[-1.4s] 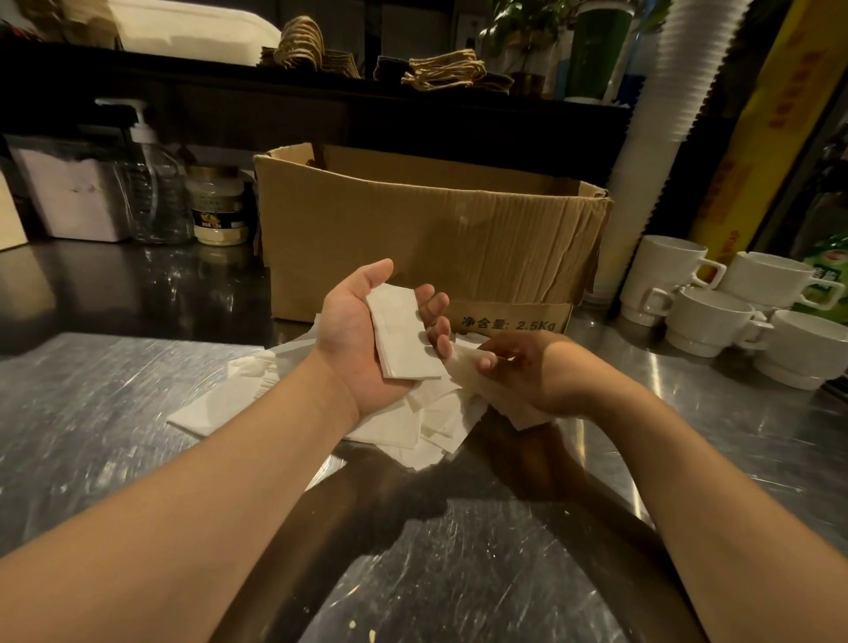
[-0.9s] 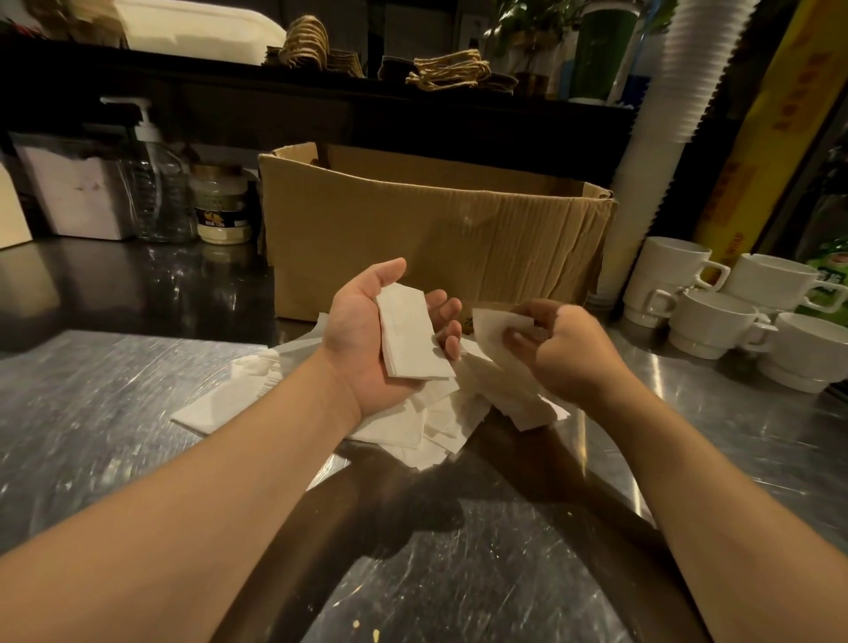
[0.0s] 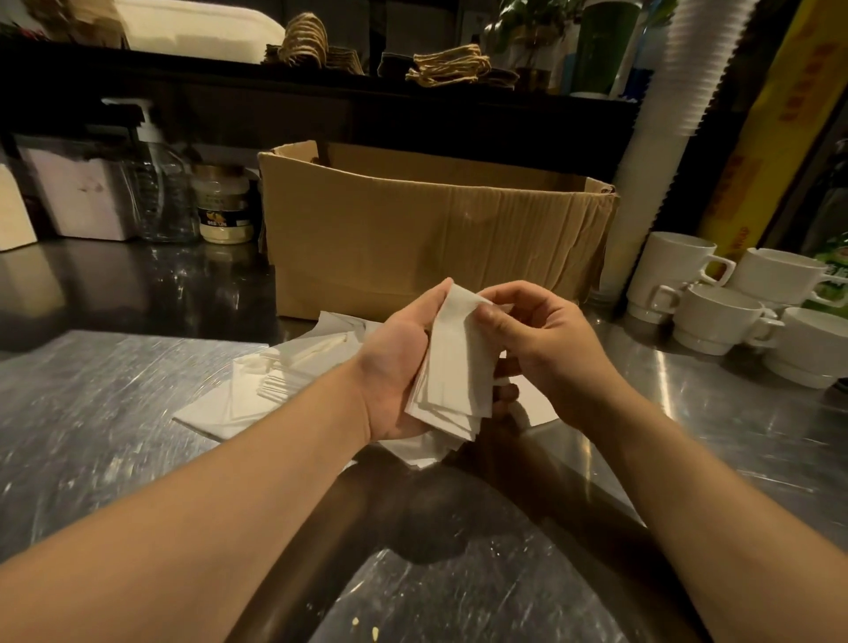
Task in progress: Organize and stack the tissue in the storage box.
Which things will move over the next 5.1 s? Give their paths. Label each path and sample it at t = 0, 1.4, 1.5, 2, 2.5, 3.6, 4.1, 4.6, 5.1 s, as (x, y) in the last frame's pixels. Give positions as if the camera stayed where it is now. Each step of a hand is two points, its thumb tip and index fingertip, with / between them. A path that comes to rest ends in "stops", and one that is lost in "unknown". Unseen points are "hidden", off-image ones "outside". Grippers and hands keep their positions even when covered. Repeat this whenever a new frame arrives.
stack of folded white tissues: (437, 398) (439, 372) (439, 373) (442, 371) (428, 349) (418, 344) (428, 364) (445, 395) (445, 363)
folded white tissues: (533, 404) (533, 404) (533, 404) (533, 404) (533, 404) (516, 340) (478, 325) (480, 361) (529, 274)
left hand: (453, 283)/(503, 325) (465, 319)/(504, 338) (466, 315)/(507, 333) (460, 309)/(501, 327) (441, 290)/(470, 313) (422, 285)/(450, 306) (442, 294)/(479, 311) (493, 344)/(518, 355) (470, 307)/(500, 330)
right hand: (480, 310)/(476, 304) (430, 425)/(436, 272) (434, 431)/(433, 274) (435, 427)/(439, 261) (510, 290)/(513, 272) (512, 328)/(516, 321) (502, 296)/(491, 295) (504, 286)/(484, 314) (544, 276)/(531, 266)

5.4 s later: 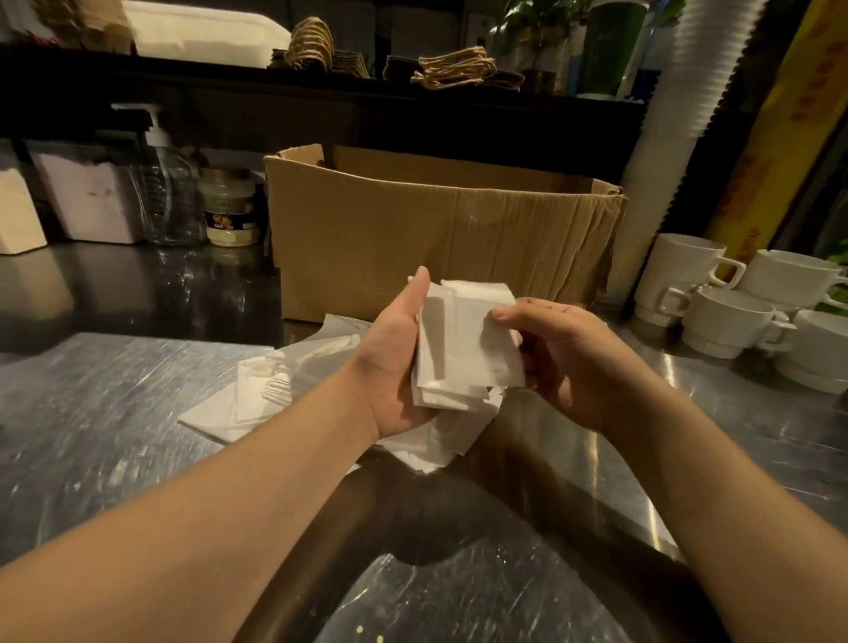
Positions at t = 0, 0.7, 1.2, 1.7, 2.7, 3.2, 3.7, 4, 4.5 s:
stack of folded white tissues: (437, 361) (455, 378) (453, 378) (453, 382) (446, 400) (452, 388) (446, 368) (448, 365) (442, 361)
folded white tissues: (481, 334) (472, 349) (470, 347) (474, 339) (483, 338) (469, 371) hidden hidden hidden
left hand: (426, 273)/(496, 313) (490, 377)/(516, 346) (482, 374)/(517, 350) (486, 379)/(518, 357) (464, 285)/(519, 330) (464, 278)/(511, 329) (473, 329)/(507, 328) (472, 327)/(502, 320) (449, 304)/(478, 317)
right hand: (493, 315)/(484, 326) (484, 310)/(498, 287) (477, 325)/(494, 284) (472, 344)/(477, 315) (514, 296)/(506, 290) (485, 321)/(479, 322) (435, 441)/(446, 269) (440, 436)/(442, 266) (438, 399)/(442, 310)

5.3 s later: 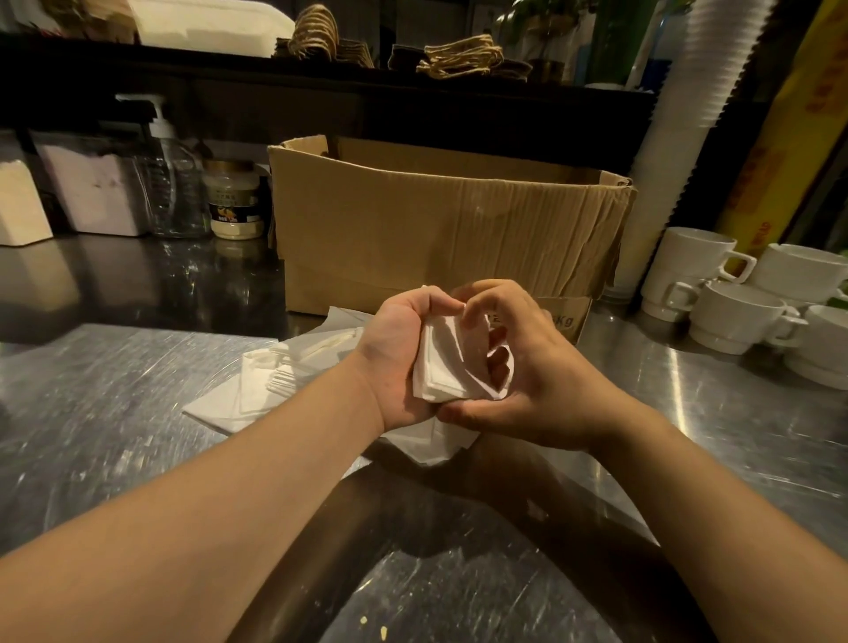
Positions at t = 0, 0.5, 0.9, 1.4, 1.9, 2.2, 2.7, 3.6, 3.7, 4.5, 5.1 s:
stack of folded white tissues: (452, 358) (452, 355) (443, 349) (414, 321) stops
folded white tissues: hidden hidden hidden (482, 365) (475, 353) (481, 346) (497, 354) (521, 317) (520, 322) (515, 379) (500, 366)
left hand: (463, 308)/(488, 317) (476, 319)/(503, 322) (470, 314)/(496, 313) (418, 261)/(454, 283) (417, 268)/(450, 287) stops
right hand: (441, 416)/(455, 322) (446, 434)/(455, 267) (468, 342)/(481, 251) (489, 341)/(496, 328) (480, 367)/(485, 359) (501, 332)/(507, 320) (518, 326)/(525, 341) (528, 311)/(528, 319) (523, 317)/(521, 331) (514, 353)/(512, 348) (497, 332)/(500, 311)

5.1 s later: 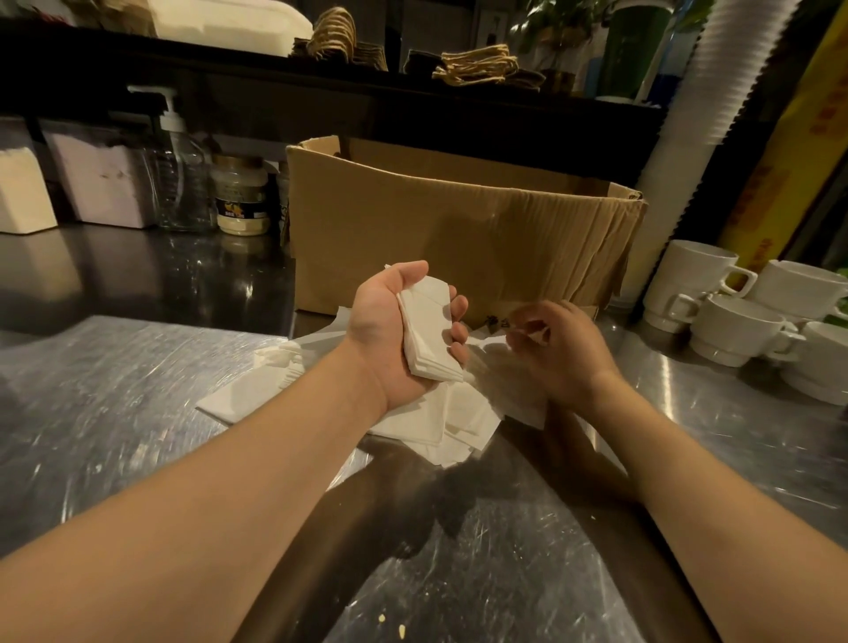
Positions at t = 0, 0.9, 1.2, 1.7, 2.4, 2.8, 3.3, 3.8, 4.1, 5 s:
stack of folded white tissues: (428, 329) (432, 331) (434, 334) (451, 361) (454, 368) (465, 367) (454, 348) (432, 334) (370, 317) (339, 300)
folded white tissues: (507, 371) (508, 363) (530, 306) (479, 320) (512, 313) (476, 357) hidden hidden hidden hidden
left hand: (435, 274)/(462, 293) (442, 277)/(465, 297) (452, 286)/(468, 300) (447, 271)/(507, 297) (464, 283)/(506, 317) (468, 278)/(503, 324) (474, 285)/(502, 314) (457, 278)/(472, 301) (397, 260)/(419, 282) (349, 239)/(387, 260)
right hand: (505, 338)/(509, 317) (508, 345)/(501, 339) (535, 307)/(533, 295) (492, 318)/(485, 326) (541, 286)/(527, 291) (498, 322)/(489, 333) (463, 364)/(467, 346) (492, 324)/(500, 310) (459, 389)/(455, 342) (381, 368)/(371, 360)

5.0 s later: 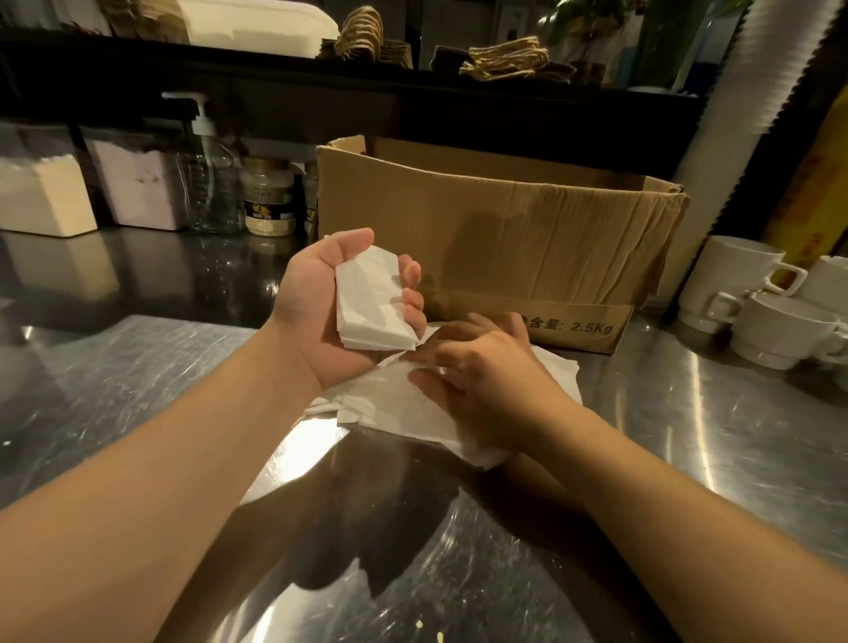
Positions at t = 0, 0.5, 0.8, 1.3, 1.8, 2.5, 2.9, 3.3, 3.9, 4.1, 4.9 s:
stack of folded white tissues: (371, 300) (358, 290) (368, 299) (369, 302) (370, 301) (371, 305) (386, 306) (398, 333) (412, 349) (420, 351) (404, 328)
folded white tissue: hidden (466, 409) (466, 409) (480, 418) (468, 418) (481, 417) (479, 380) (451, 345) (439, 346) (436, 354) hidden
left hand: (382, 238)/(418, 259) (356, 228)/(396, 249) (368, 238)/(407, 260) (374, 242)/(412, 263) (374, 240)/(411, 262) (380, 245)/(413, 267) (408, 261)/(434, 271) (437, 286)/(473, 304) (425, 253)/(478, 303) (469, 292)/(478, 316) (431, 285)/(462, 295)
right hand: (412, 368)/(401, 360) (484, 354)/(479, 338) (471, 445)/(433, 398) (469, 408)/(446, 393) (468, 431)/(435, 403) (456, 403)/(439, 390) (485, 337)/(485, 343) (486, 303)/(466, 311) (474, 305)/(461, 316) (477, 305)/(470, 304) (476, 340)/(475, 328)

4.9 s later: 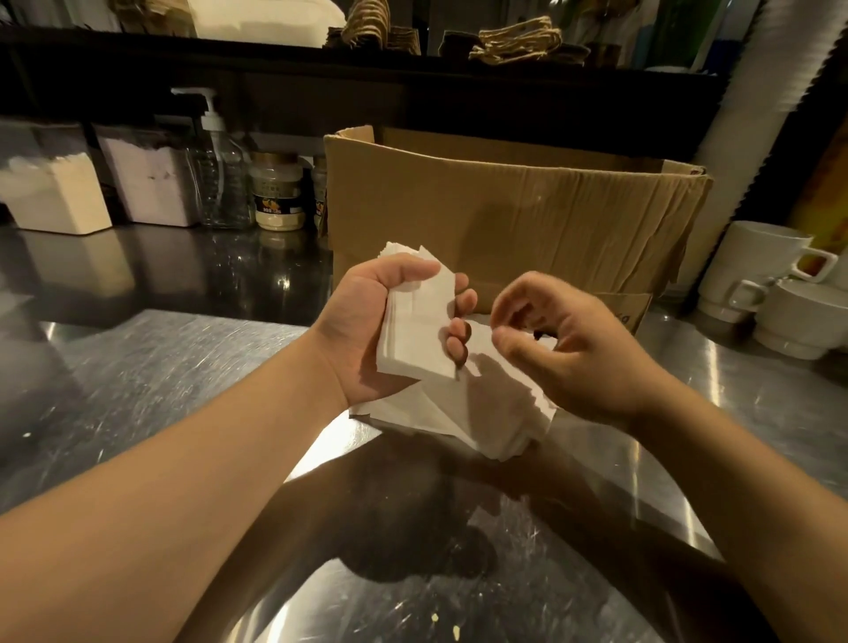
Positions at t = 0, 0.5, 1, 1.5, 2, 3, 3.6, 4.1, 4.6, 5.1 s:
stack of folded white tissues: (416, 318) (410, 314) (409, 313) (407, 311) (412, 331) (418, 317) (397, 295) stops
folded white tissue: (490, 404) (490, 404) (484, 410) (502, 377) (466, 332) hidden hidden hidden hidden hidden
folded white tissue: hidden hidden hidden hidden hidden (417, 406) (417, 406) (394, 402) (399, 403) (410, 418)
left hand: (443, 273)/(475, 284) (433, 264)/(465, 275) (434, 265)/(465, 274) (431, 264)/(460, 273) (452, 283)/(486, 297) (445, 257)/(472, 283) (413, 234)/(441, 256) stops
right hand: (490, 329)/(489, 318) (491, 429)/(452, 398) (483, 390)/(459, 379) (508, 352)/(496, 349) (505, 309)/(488, 309) (480, 312)/(489, 292) (406, 419)/(397, 382) (402, 402)/(391, 381) (412, 383)/(393, 365) (446, 366)/(436, 365)

